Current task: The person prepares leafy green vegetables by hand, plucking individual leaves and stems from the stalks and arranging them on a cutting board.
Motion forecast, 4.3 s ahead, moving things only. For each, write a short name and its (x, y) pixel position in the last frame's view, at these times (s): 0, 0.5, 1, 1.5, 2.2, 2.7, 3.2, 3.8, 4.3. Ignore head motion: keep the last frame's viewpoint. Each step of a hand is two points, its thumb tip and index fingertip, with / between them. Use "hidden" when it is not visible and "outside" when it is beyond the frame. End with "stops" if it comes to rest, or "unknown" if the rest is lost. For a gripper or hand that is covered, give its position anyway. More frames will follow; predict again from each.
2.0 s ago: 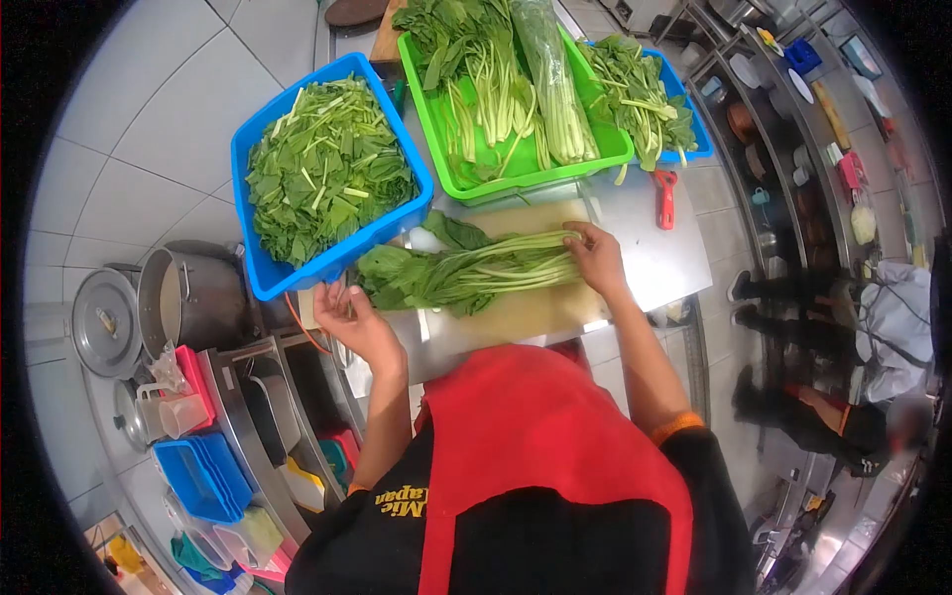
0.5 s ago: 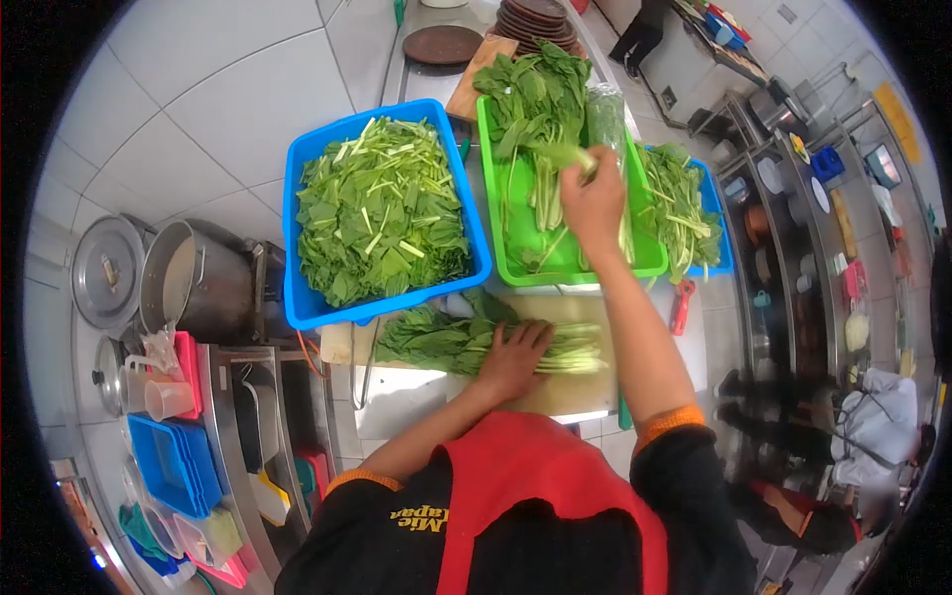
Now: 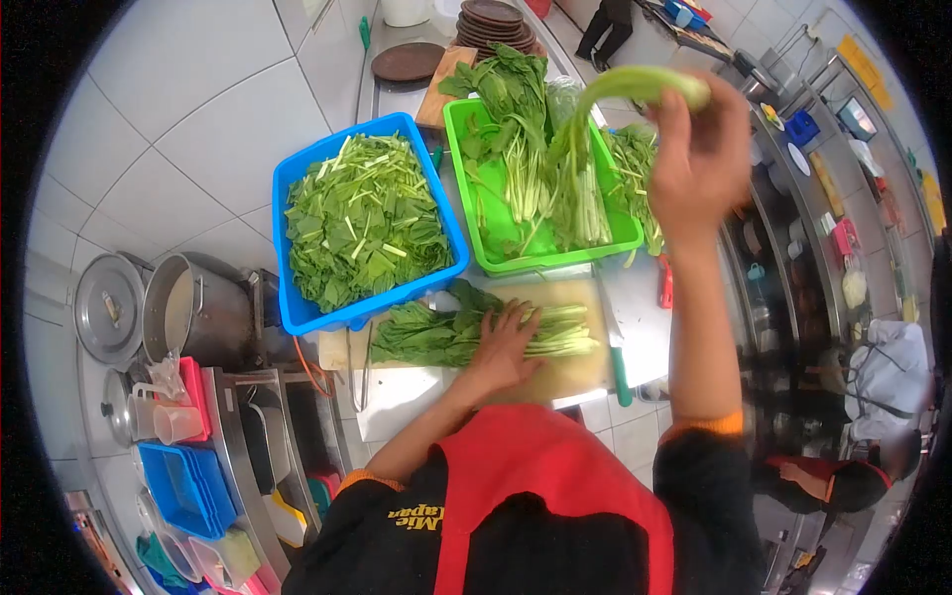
leafy green stalk: (589, 101) (516, 311) (565, 308) (559, 305) (530, 316) (553, 344) (561, 369) (492, 338) (511, 321)
left hand: (541, 355)/(537, 305) (513, 328)/(525, 323) (527, 365)/(527, 377) (531, 349)/(526, 360) (507, 323)/(529, 327) (553, 353)/(545, 353) (539, 357)/(543, 379) (487, 318)/(484, 267) (518, 321)/(520, 295)
right hand: (661, 88)/(677, 77) (536, 375)/(530, 361) (582, 283)/(590, 243) (569, 299)/(569, 273) (589, 299)/(586, 319) (552, 325)/(566, 309) (672, 219)/(668, 209) (534, 340)/(524, 315) (513, 357)/(517, 355)

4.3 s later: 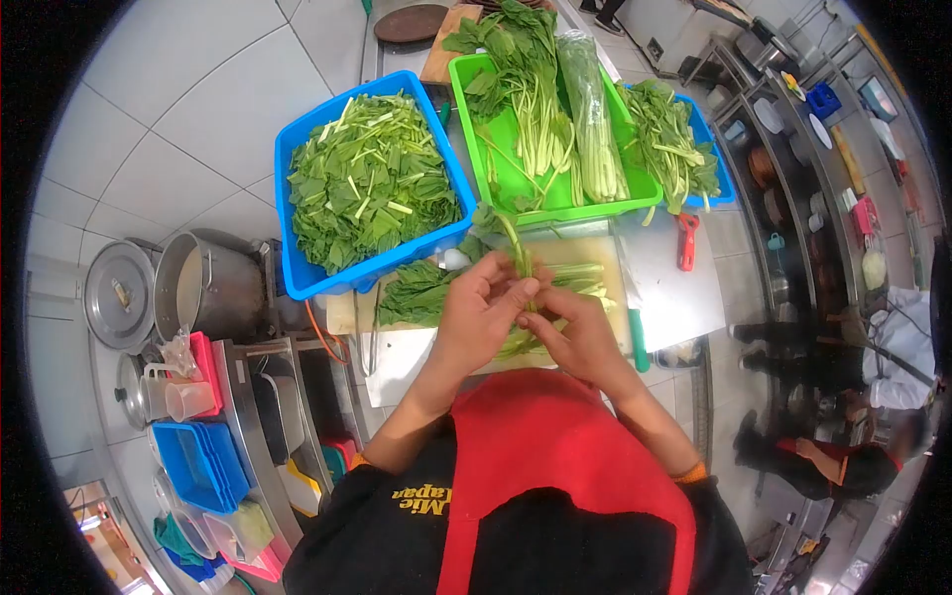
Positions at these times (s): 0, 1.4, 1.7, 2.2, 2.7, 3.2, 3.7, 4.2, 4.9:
leafy green stalk: (521, 277) (490, 320) (502, 321) (550, 283) (503, 284) (532, 272) (597, 292) (604, 292) (594, 309)
left hand: (527, 276)/(530, 248) (477, 260)/(505, 275) (465, 235)/(485, 247) (554, 316)/(591, 285) (496, 236)/(510, 203) (550, 303)/(579, 320) (584, 369)/(586, 366) (564, 319)/(564, 344) (569, 328)/(565, 351)
right hand: (522, 315)/(527, 313) (620, 206)/(615, 178) (550, 325)/(539, 281) (585, 306)/(560, 331) (561, 361)/(551, 377) (565, 339)/(558, 317) (589, 268)/(576, 243) (625, 219)/(638, 193) (734, 146)/(707, 152)

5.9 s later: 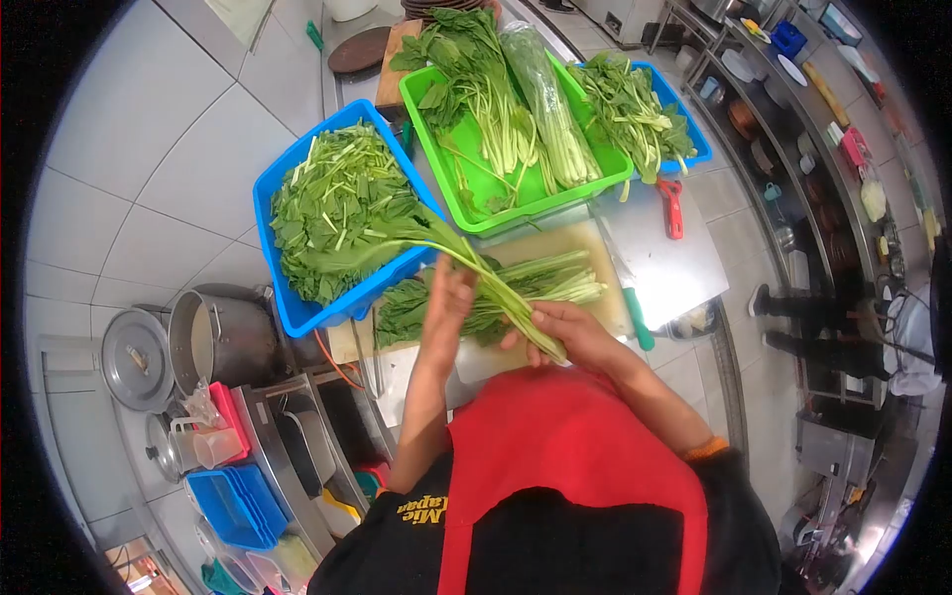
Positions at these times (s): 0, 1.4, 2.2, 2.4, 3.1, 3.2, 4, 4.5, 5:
leafy green stalk: (458, 256) (491, 301) hidden hidden hidden hidden hidden hidden hidden
thin pale green stem: (479, 168) (479, 168) (479, 168) (479, 168) (481, 151) (472, 108) (578, 165) (682, 70) hidden
left hand: (467, 278)/(451, 247) (428, 335)/(402, 324) (546, 303)/(544, 254) (586, 248)/(584, 223) (488, 169)/(472, 166) (475, 148)/(463, 148) (542, 192)/(536, 181) (537, 225)/(537, 203) (525, 217)/(527, 203)
right hand: (534, 308)/(507, 312) (593, 271)/(581, 259) (572, 271)/(576, 250) (574, 271)/(579, 254) (578, 268)/(580, 251) (578, 262)/(579, 243) (542, 154)/(520, 151) (664, 94)/(671, 93) (668, 108)/(674, 111)

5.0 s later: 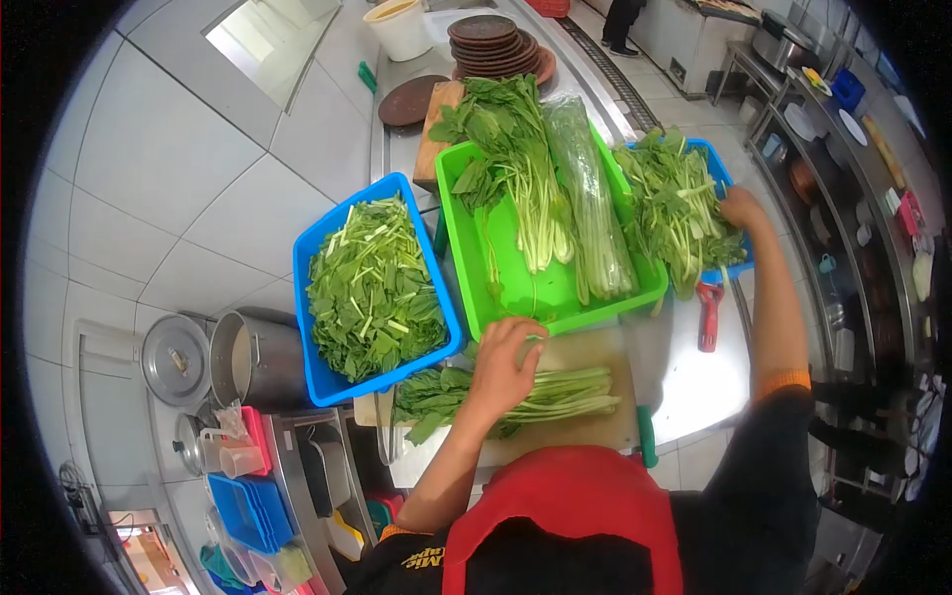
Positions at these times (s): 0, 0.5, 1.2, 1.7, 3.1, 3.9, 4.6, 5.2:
bunch of leafy green stalks: (531, 223) (531, 217) (571, 301) (564, 384) (622, 428) (593, 425) (583, 432) (616, 408)
left hand: (537, 345)/(540, 330) (553, 259)/(532, 236) (576, 357)/(580, 364) (568, 377)/(569, 351) (601, 445)/(605, 407) (557, 440)/(579, 415) (554, 439)/(575, 425) (571, 409)/(568, 432)
right hand: (721, 199)/(728, 200) (701, 270)/(705, 248) (604, 337)/(599, 324) (570, 442)/(565, 423) (707, 351)/(692, 333) (773, 294)/(752, 295) (661, 331)/(649, 319) (707, 272)/(683, 275)

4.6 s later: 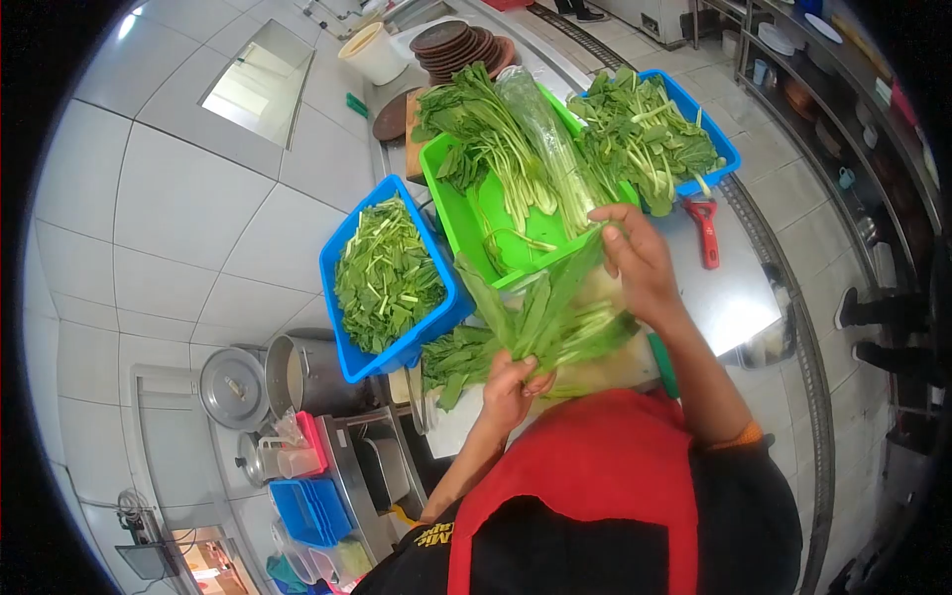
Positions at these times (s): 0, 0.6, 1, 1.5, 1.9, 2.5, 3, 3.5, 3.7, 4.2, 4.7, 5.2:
bunch of leafy green stalks: (535, 327) (559, 296) (545, 291) (530, 338) (534, 348) (540, 330) (422, 322) (439, 330) (414, 334) (393, 332) (388, 324) (417, 329)
left hand: (526, 350)/(553, 340) (541, 321)/(549, 349) (528, 316)/(563, 327) (505, 337)/(549, 353) (533, 350)/(555, 371) (515, 331)/(547, 350) (376, 327)/(385, 277) (510, 338)/(505, 320) (392, 305)/(396, 287) (358, 316)/(358, 275) (380, 314)/(332, 274) (388, 321)/(339, 281)
right hand: (603, 226)/(592, 219) (617, 152)/(604, 167) (607, 141)/(594, 156) (667, 133)/(675, 113) (517, 266)/(516, 246) (672, 109)/(672, 92) (503, 382)/(498, 347) (523, 342)/(522, 341) (526, 361)/(530, 364) (540, 353)/(538, 375) (549, 354)/(545, 371) (546, 375)/(540, 355)

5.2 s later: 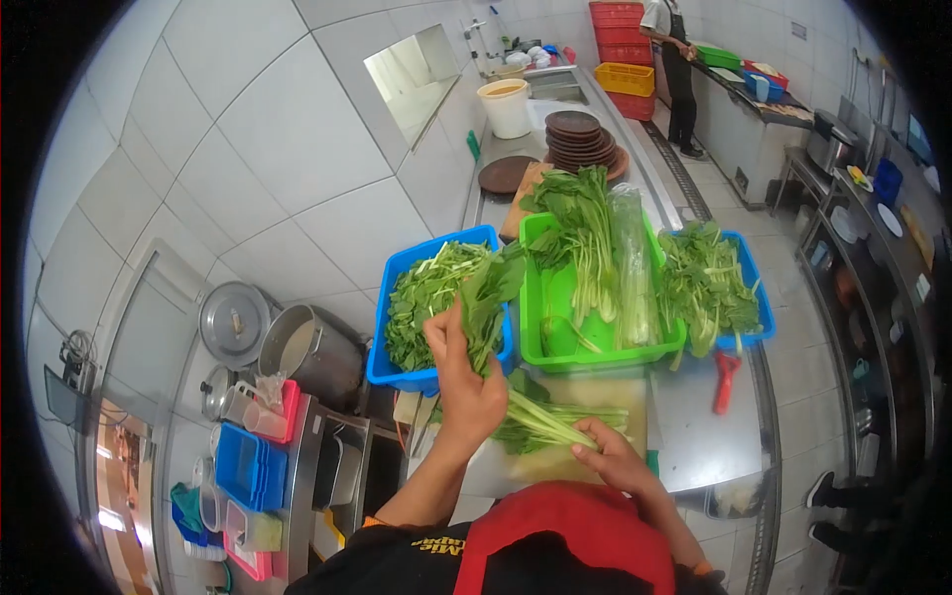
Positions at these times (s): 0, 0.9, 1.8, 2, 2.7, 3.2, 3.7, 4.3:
bunch of leafy green stalks: (494, 364) (484, 414) (549, 402) (554, 402) (536, 392) (485, 435) (518, 422) (514, 421)
left hand: (484, 346)/(469, 294) (464, 378)/(476, 359) (546, 406)/(541, 435) (555, 410)/(549, 436) (542, 396)/(540, 406) (437, 388)/(457, 388) (428, 406)/(412, 401) (594, 407)/(598, 405)
right hand: (570, 446)/(569, 429) (568, 457)/(566, 440) (637, 380)/(628, 370) (621, 383)/(619, 370) (738, 293)/(734, 296) (559, 468)/(550, 460) (609, 424)/(606, 413) (624, 443)/(617, 438)

